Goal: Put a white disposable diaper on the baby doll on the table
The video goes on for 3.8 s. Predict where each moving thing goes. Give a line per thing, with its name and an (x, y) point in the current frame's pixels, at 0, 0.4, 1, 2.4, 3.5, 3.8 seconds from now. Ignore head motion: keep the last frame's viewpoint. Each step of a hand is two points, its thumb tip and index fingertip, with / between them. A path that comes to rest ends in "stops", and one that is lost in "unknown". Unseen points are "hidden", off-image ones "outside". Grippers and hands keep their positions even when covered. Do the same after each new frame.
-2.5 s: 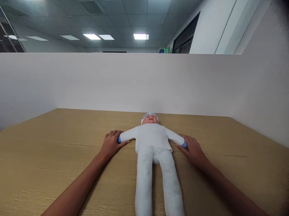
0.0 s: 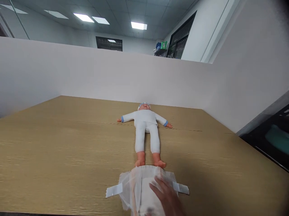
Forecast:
baby doll in white outfit: (146, 122) (146, 122) (146, 121) (144, 110) (145, 121) (145, 121)
white disposable diaper: (147, 192) (145, 186) (146, 188) hidden (146, 141) (146, 141)
right hand: (146, 205)/(147, 183) (138, 196)/(141, 173) (141, 195)/(142, 172) unknown

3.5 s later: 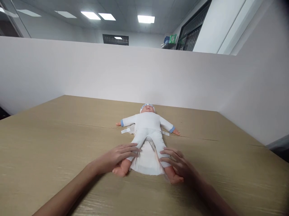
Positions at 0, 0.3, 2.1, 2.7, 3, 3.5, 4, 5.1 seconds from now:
white disposable diaper: (148, 155) (148, 155) (147, 146) (149, 153) (149, 154) (148, 153) (145, 149) (145, 153)
right hand: (168, 163)/(161, 161) (169, 166)/(162, 160) (159, 137)/(159, 141) (167, 148)/(173, 151) (171, 141)/(175, 148) (156, 137)/(157, 137) (156, 143)/(152, 137) (138, 138)/(143, 140)

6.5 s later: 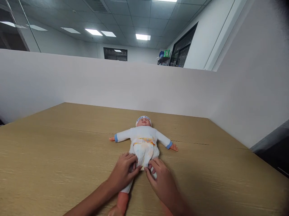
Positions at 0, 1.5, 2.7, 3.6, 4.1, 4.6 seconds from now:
baby doll in white outfit: (144, 138) (144, 138) (144, 138) (147, 145) outside outside
white disposable diaper: (144, 153) (145, 154) (145, 154) (150, 164) outside outside
left hand: (141, 166)/(136, 170) (140, 160)/(138, 164) (134, 158)/(134, 157) (132, 141)/(126, 139) unknown
right hand: (148, 168)/(147, 172) (150, 163)/(152, 167) (154, 161)/(155, 165) (163, 143)/(165, 143) outside outside

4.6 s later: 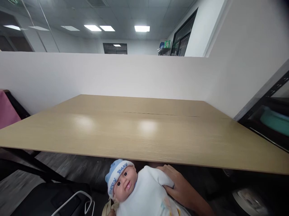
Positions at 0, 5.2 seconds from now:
baby doll in white outfit: (151, 195) (130, 194)
right hand: (164, 184)/(154, 173) (144, 185)/(138, 179)

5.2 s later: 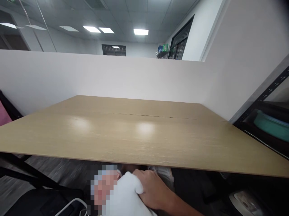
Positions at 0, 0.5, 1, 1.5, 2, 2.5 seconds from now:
baby doll in white outfit: (126, 201) (155, 194) (153, 166) (146, 136) (146, 118) (145, 114)
right hand: (141, 191)/(135, 184) (172, 170)/(167, 160) (173, 154)/(175, 151) (163, 131)/(163, 130) (158, 116)/(161, 116) (161, 114)/(163, 112)

